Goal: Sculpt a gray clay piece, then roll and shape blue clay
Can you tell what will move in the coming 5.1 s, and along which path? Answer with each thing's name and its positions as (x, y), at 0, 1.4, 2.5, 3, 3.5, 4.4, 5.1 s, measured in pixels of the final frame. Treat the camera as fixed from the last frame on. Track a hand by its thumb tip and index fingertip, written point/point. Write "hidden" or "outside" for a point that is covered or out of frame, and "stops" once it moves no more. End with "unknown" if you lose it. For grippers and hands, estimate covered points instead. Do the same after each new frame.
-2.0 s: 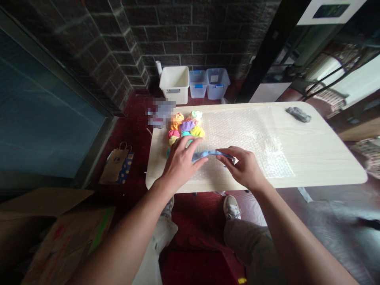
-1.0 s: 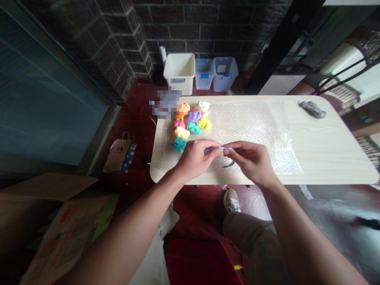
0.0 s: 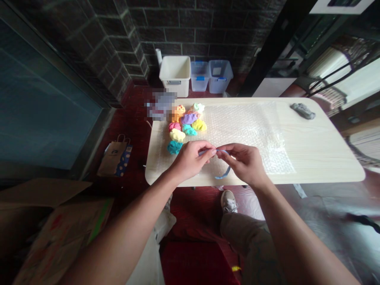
light blue clay strip: (217, 152) (219, 151) (218, 152) (218, 150) (215, 149) (215, 152) (209, 149)

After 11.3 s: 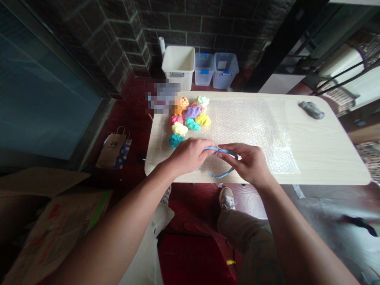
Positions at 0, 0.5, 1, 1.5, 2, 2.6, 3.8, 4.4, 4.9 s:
left hand: (214, 151)/(216, 152) (214, 151)/(218, 151) (217, 151)/(217, 152) (215, 151)/(217, 151) (216, 154)/(219, 148) (222, 151)/(220, 150) (220, 151)/(218, 154) stops

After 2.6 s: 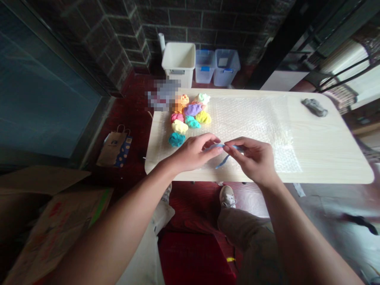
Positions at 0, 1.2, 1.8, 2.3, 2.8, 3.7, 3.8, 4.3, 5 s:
left hand: (223, 149)/(221, 149) (221, 149)/(219, 153) (218, 146)/(213, 156) (218, 149)/(218, 151) stops

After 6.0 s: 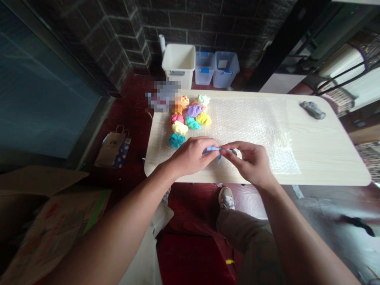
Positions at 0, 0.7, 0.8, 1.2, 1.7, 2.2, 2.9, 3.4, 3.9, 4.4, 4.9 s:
right hand: (221, 153)/(219, 149) (221, 152)/(221, 149) (221, 152)/(221, 149) (219, 153)/(217, 150) (219, 147)/(216, 147) (225, 146)/(223, 146) (218, 146)/(221, 148) (214, 150)/(215, 151) (219, 147)/(218, 148) (218, 148)/(220, 147) (218, 150)/(219, 149)

